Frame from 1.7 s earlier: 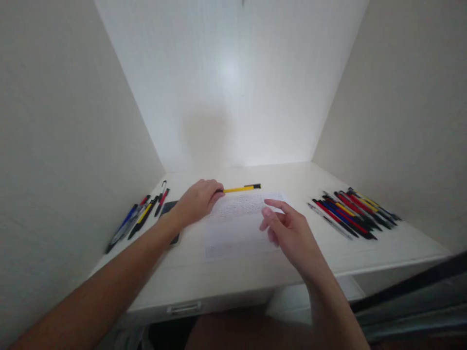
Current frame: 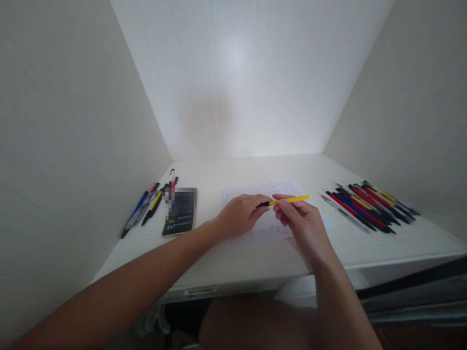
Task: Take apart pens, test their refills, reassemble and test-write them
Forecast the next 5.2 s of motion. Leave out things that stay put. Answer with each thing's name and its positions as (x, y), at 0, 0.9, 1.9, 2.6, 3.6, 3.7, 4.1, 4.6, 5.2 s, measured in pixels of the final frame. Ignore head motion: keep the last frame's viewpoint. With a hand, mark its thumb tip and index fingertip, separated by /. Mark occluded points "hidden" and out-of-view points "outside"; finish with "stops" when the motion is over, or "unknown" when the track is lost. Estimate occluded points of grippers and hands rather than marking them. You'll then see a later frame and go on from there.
black pen grip section: (263, 204) (269, 208) (265, 205) (261, 206) (259, 206) (260, 205) (258, 203) (257, 211) (259, 208)
left hand: (267, 208)/(272, 205) (270, 213)/(257, 221) (271, 209)/(266, 215) (272, 209)/(264, 205) (270, 209)/(266, 208) (269, 207)/(266, 207) (270, 206)/(265, 206) (267, 205)/(260, 215) (265, 205)/(262, 215)
right hand: (281, 201)/(276, 205) (283, 197)/(278, 207) (283, 200)/(278, 205) (277, 204)/(282, 199) (272, 206)/(274, 205) (272, 207)/(275, 205) (272, 207)/(274, 204) (270, 212)/(272, 207) (270, 211)/(273, 207)

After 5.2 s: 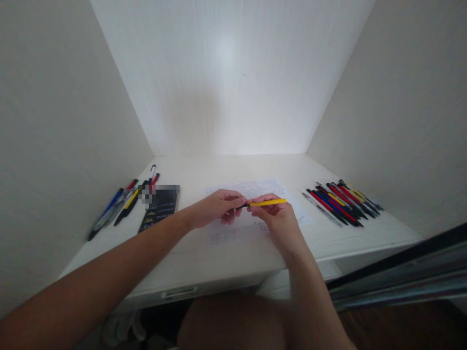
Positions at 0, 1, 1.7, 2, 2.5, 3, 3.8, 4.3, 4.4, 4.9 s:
yellow pen barrel: (268, 202) (290, 191) hidden hidden hidden (286, 209) stops
black pen grip section: (242, 205) (231, 201) (231, 195) (234, 196) (248, 190) (260, 184) (259, 193) hidden hidden hidden
thin pen refill: hidden (240, 199) (246, 190) (248, 191) (276, 188) (306, 191) (306, 185) (258, 186) (251, 189) (263, 185)
left hand: (248, 201)/(245, 212) (234, 199)/(234, 204) (239, 193)/(239, 199) (240, 197)/(244, 196) (238, 201)/(244, 202) (265, 187)/(265, 188) (253, 187)/(248, 189) (241, 231)/(239, 199) (242, 232)/(241, 199) (246, 230)/(241, 196)
right hand: (252, 207)/(255, 203) (285, 198)/(285, 202) (254, 192)/(251, 191) (253, 186)/(252, 189) (282, 176)/(279, 181) (322, 181)/(314, 187) (298, 180)/(301, 186) (249, 191)/(252, 194) (242, 193)/(245, 197) (253, 188)/(255, 191)

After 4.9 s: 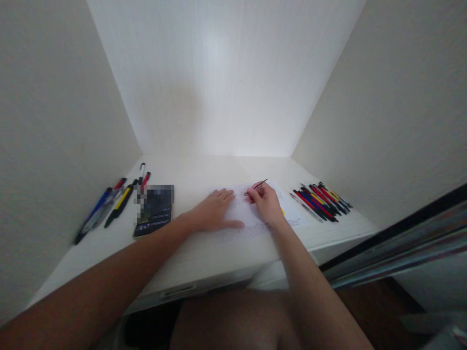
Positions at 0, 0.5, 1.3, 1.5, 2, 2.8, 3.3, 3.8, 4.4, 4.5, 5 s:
thin pen refill: (257, 186) (252, 196) (251, 199) (251, 198) (251, 199) (251, 199) (252, 199) (252, 199) (254, 198) (254, 198) (263, 198)
right hand: (248, 189)/(249, 191) (242, 202)/(242, 205) (242, 206)/(243, 205) (243, 206)/(243, 205) (243, 206)/(243, 206) (244, 206)/(244, 206) (244, 205)/(244, 206) (244, 205)/(244, 205) (245, 205)/(245, 206) (245, 205)/(245, 206) (251, 203)/(251, 202)

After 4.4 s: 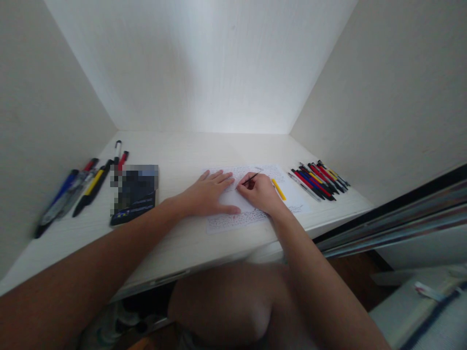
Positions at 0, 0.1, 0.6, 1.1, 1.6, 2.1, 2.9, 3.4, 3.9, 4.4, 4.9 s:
thin pen refill: (250, 179) (250, 178) (260, 179) (258, 204) (254, 207) (272, 188) (256, 179) (248, 174) (252, 166) (255, 165) (257, 164)
small metal spring: (259, 168) (259, 168) (259, 168) (259, 168) (259, 168) (259, 168) (259, 162) (234, 177) (233, 174) (236, 173) (238, 171)
right hand: (240, 187)/(240, 188) (240, 187)/(240, 187) (247, 184)/(247, 183) (245, 217)/(247, 214) (243, 223)/(242, 222) (261, 187)/(257, 185) (263, 165)/(260, 162) (236, 176)/(232, 171) (251, 159)/(239, 169) (254, 157)/(242, 169) (257, 155)/(245, 166)

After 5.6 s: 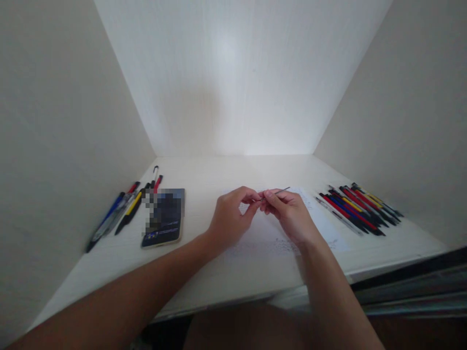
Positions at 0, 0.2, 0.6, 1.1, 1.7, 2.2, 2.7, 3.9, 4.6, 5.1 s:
black pen grip section: (279, 201) (279, 201) (279, 201) (280, 199) (260, 204) (260, 206) (261, 206) (252, 196) stops
thin pen refill: (274, 193) (271, 194) (356, 190) (317, 197) (289, 193) (289, 195) (287, 195) (257, 183) (251, 182) (250, 183)
left hand: (259, 202)/(259, 201) (255, 200)/(256, 200) (259, 209)/(263, 203) (274, 199)/(274, 202) (254, 208)/(256, 207) (254, 209)/(257, 209) (255, 209)/(258, 211) (254, 206)/(256, 196) (254, 206)/(251, 193) (253, 206)/(249, 191)
right hand: (265, 192)/(260, 202) (258, 196)/(255, 199) (339, 188)/(353, 185) (309, 198)/(325, 185) (279, 197)/(294, 177) (279, 198)/(294, 177) (280, 198)/(294, 177) (323, 200)/(321, 198) (341, 200)/(336, 200) (299, 212)/(291, 205)

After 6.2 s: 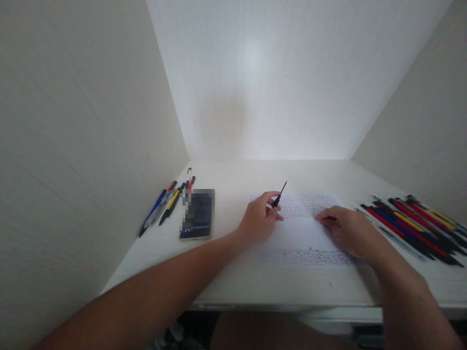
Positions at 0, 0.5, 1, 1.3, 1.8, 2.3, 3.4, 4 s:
black pen grip section: (276, 202) (274, 202) (274, 203) (272, 202) (269, 198) (271, 200) (274, 202) (267, 197)
thin pen refill: (282, 190) (280, 189) (282, 190) (282, 190) (277, 188) (280, 191) (283, 194) (270, 183)
left hand: (275, 209)/(281, 195) (276, 209)/(279, 196) (277, 209)/(281, 203) (277, 207)/(280, 203) (280, 211)/(271, 209) (278, 217)/(274, 210) (282, 219)/(276, 214) (284, 209)/(272, 207)
right hand: (327, 220)/(315, 220) (295, 221)/(284, 223) (301, 216)/(291, 214) (296, 223)/(283, 222) (291, 222)/(281, 223) (296, 223)/(286, 222) (290, 216)/(282, 213) (295, 209)/(289, 202)

